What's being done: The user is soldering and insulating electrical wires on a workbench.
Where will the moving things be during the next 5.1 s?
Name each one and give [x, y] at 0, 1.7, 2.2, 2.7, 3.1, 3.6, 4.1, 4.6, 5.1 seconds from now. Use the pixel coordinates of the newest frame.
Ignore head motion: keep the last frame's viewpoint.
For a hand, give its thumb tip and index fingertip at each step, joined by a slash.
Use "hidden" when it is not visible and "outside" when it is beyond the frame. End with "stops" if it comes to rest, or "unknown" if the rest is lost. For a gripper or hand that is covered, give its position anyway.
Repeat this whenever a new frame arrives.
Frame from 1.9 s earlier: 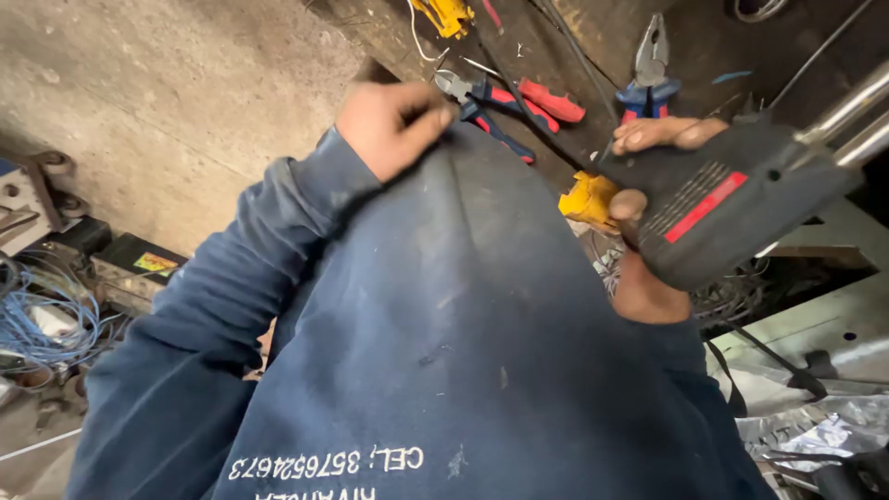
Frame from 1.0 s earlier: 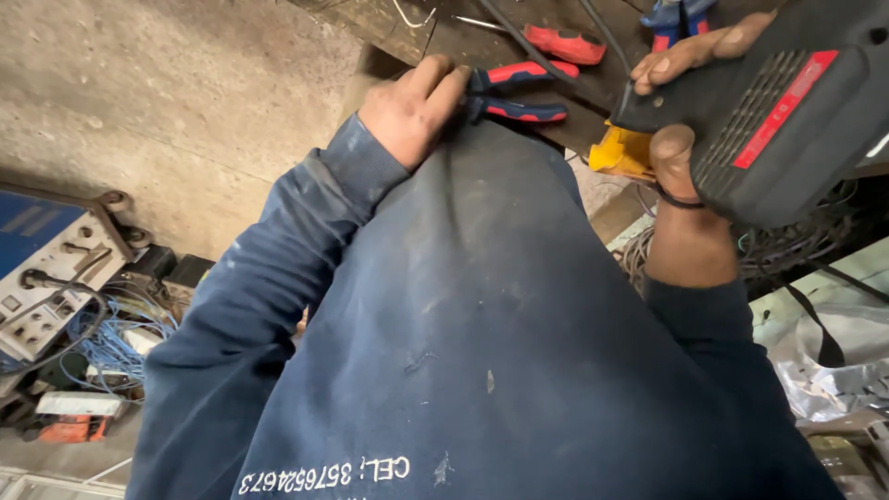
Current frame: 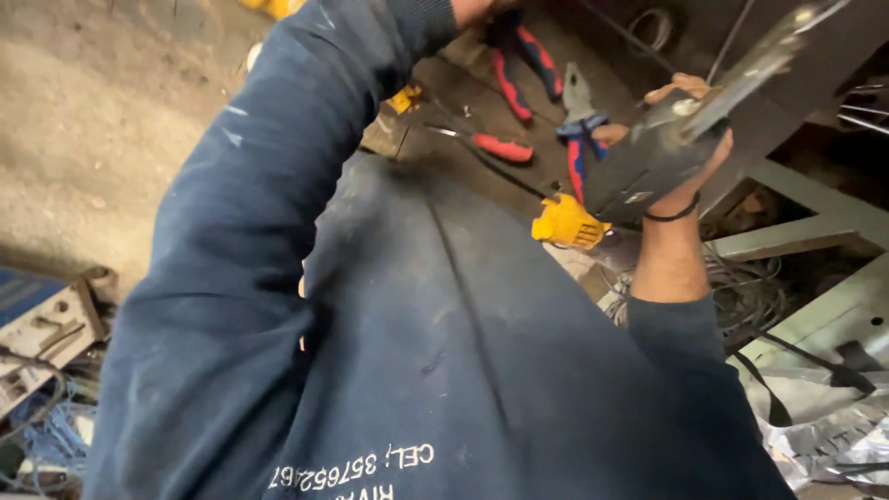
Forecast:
black soldering gun: [653, 160] [581, 141] [580, 138] [577, 145] [571, 147] [566, 159] [561, 163] [557, 167] [575, 168]
right hand: [609, 140]/[689, 78] [604, 107]/[609, 92] [595, 107]/[612, 89] [588, 119]/[605, 97] [576, 119]/[596, 99] [575, 126]/[584, 109] [580, 127]/[580, 110] [581, 129]/[577, 116] [567, 139]/[588, 123]

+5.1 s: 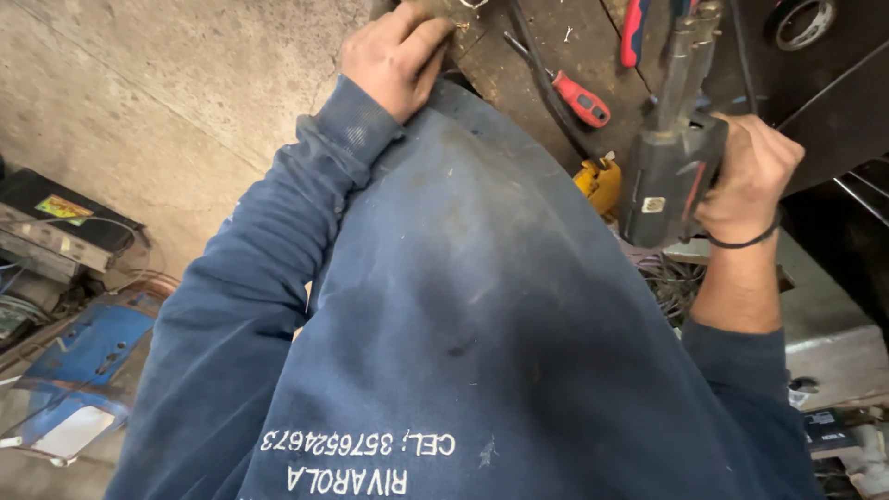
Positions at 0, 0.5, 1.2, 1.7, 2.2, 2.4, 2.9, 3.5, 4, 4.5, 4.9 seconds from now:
black soldering gun: [672, 174] [675, 241] [595, 217] [578, 195] [579, 192] [577, 196] [577, 201] [692, 183] [749, 112] [886, 176] [888, 204]
left hand: [441, 47]/[447, 22] [420, 43]/[430, 25] [435, 47]/[422, 28] [434, 43]/[428, 26] [433, 45]/[426, 28] [434, 47]/[426, 30] [434, 47]/[425, 33] [382, 23]/outside [365, 49]/outside [377, 28]/outside [370, 39]/outside
right hand: [679, 140]/[710, 133] [678, 220]/[691, 192] [597, 227]/[596, 189] [576, 220]/[575, 170] [576, 224]/[578, 184] [576, 227]/[576, 177] [575, 228]/[575, 176] [685, 179]/[733, 145] [727, 121]/[786, 83] [821, 217]/[800, 132] [853, 224]/[853, 174]

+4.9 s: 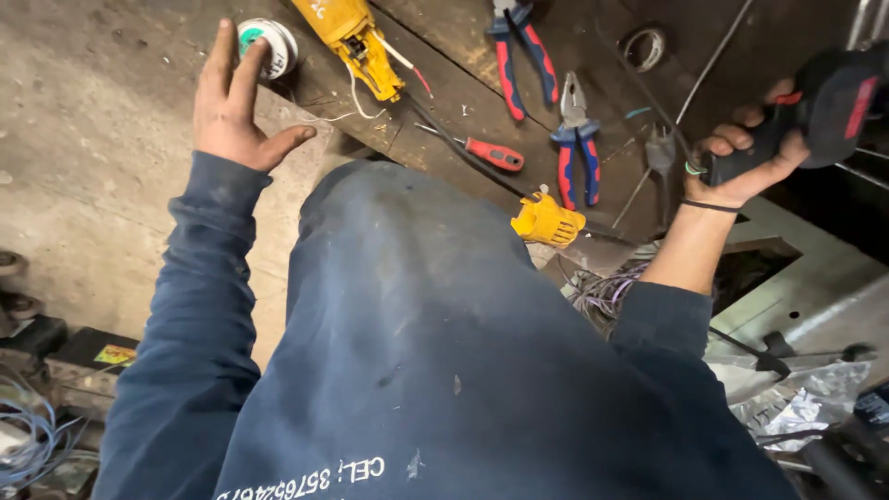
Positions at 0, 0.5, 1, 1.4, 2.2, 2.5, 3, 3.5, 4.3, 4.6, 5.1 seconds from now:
black soldering gun: [822, 111] [798, 139] [773, 143] [771, 121] [750, 177] [750, 177] [750, 177] [750, 177] hidden hidden hidden
solder wire spool: [267, 50] [256, 40] [259, 37] [255, 41] [323, 75] stops
left hand: [312, 129]/[256, 43] [276, 106]/[242, 37] [271, 92]/[240, 32] [262, 82]/[235, 26] [308, 118]/[306, 77] [452, 177]/[457, 156] [426, 139]/[422, 124] [505, 179]/[502, 174] [499, 182]/[492, 177] [501, 184]/[498, 173] [507, 168]/[510, 150]
right hand: [811, 140]/[787, 96] [762, 166]/[747, 128] [739, 167]/[718, 144] [723, 135]/[695, 167] [489, 204]/[502, 200] [483, 169]/[491, 149] [504, 195]/[505, 178] [515, 183]/[523, 172] [511, 185]/[517, 178] [505, 190]/[510, 183] [509, 180]/[514, 179]

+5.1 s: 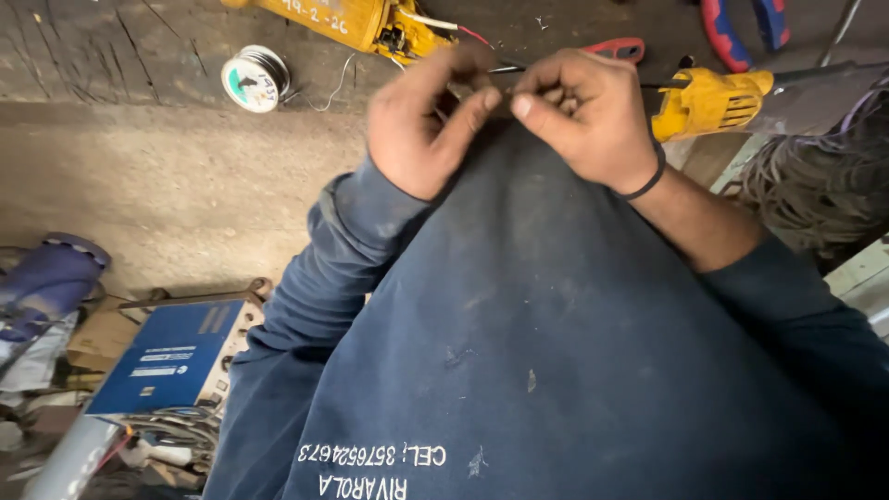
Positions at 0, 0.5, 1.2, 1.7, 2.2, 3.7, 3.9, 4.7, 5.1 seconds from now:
small brass terminal: [507, 94] [522, 76] [517, 73] [512, 77] [509, 76] [507, 70] stops
red wire with white sleeve: [467, 32] [514, 65] [511, 66] [508, 71] [506, 71] [501, 68] [501, 67] [498, 67] hidden
left hand: [488, 91]/[484, 66] [491, 63]/[483, 53] [490, 69]/[488, 60] [490, 76]/[490, 64] [493, 78]/[488, 64] [486, 73]/[484, 60] [487, 71]/[483, 60] [485, 74]/[483, 62] [480, 81]/[479, 67]
right hand: [519, 98]/[529, 93] [532, 79]/[535, 83] [527, 79]/[528, 79] [523, 83]/[526, 81] [518, 83]/[525, 79] [515, 69]/[529, 75] stops

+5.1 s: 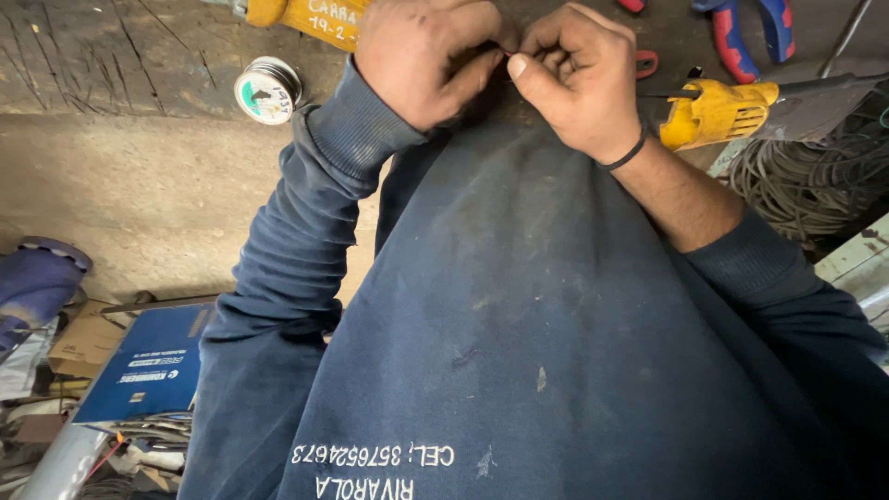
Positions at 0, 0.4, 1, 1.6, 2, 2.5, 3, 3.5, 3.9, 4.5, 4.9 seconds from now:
blue and red combination pliers: [747, 22] [747, 22] [747, 22] [747, 22] [747, 22] [747, 22] [747, 22] [747, 22] [747, 22] outside [651, 101]
small brass terminal: [507, 56] hidden hidden [496, 76] [501, 92] [507, 112] [514, 133] [525, 143] [528, 130] [547, 180] [535, 191]
red wire with white sleeve: hidden hidden hidden [482, 58] [482, 54] [491, 41] hidden hidden hidden hidden hidden
left hand: [488, 63]/[488, 48] [487, 61]/[496, 46] [497, 55]/[498, 32] [483, 90]/[484, 60] [475, 77]/[484, 70] [481, 83]/[488, 62] [505, 138]/[501, 116] [515, 152]/[507, 135] [514, 143]/[507, 140] [521, 189]/[520, 188] [515, 207]/[510, 207]
right hand: [518, 55]/[537, 60] [512, 59]/[529, 61] [518, 57]/[525, 59] [500, 79]/[505, 71] [493, 86]/[508, 75] [503, 75]/[509, 70] [525, 128]/[521, 93] [535, 137]/[535, 122] [593, 64]/[602, 35] [764, 19]/outside [637, 105]/[634, 74]

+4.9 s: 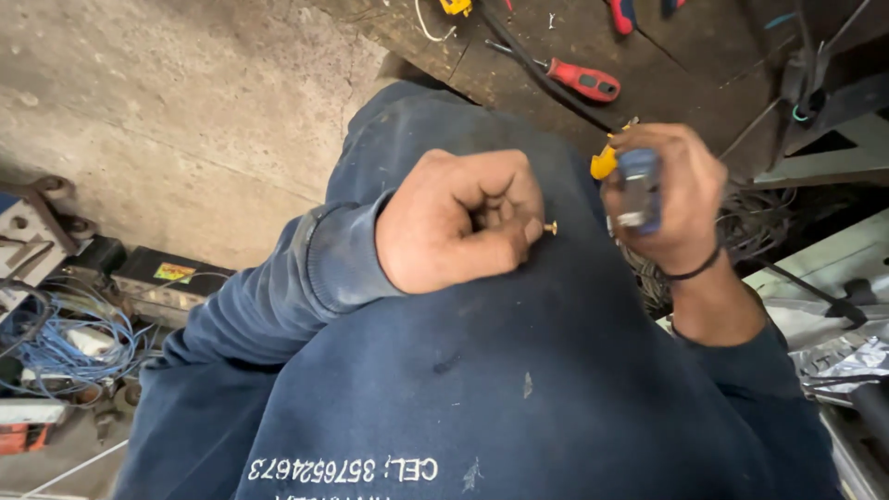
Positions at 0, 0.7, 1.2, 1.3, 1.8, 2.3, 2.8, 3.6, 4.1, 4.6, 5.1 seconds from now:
blue and red combination pliers: [638, 174] [579, 181] [576, 184] [577, 184] [577, 183] [580, 186] [579, 183] [664, 183] [622, 106] [634, 164] [624, 165]
small brass terminal: [550, 228] [551, 246] [549, 252] [549, 252] [551, 251] [551, 253] [552, 249] [535, 233] [512, 197] [518, 202] [517, 206]
left hand: [525, 235]/[521, 234] [517, 262]/[514, 251] [522, 266]/[513, 252] [522, 266]/[514, 253] [525, 264]/[519, 249] [525, 269]/[516, 252] [519, 266]/[517, 249] [521, 238]/[488, 238] [499, 211]/[482, 203] [505, 217]/[478, 210] [504, 221]/[479, 210]
right hand: [618, 170]/[631, 144] [555, 160]/[573, 130] [550, 161]/[570, 136] [551, 160]/[572, 139] [553, 163]/[573, 140] [558, 161]/[574, 144] [558, 161]/[576, 141] [651, 144]/[692, 111] [619, 128]/[638, 89] [653, 132]/[653, 105] [644, 127]/[640, 104]

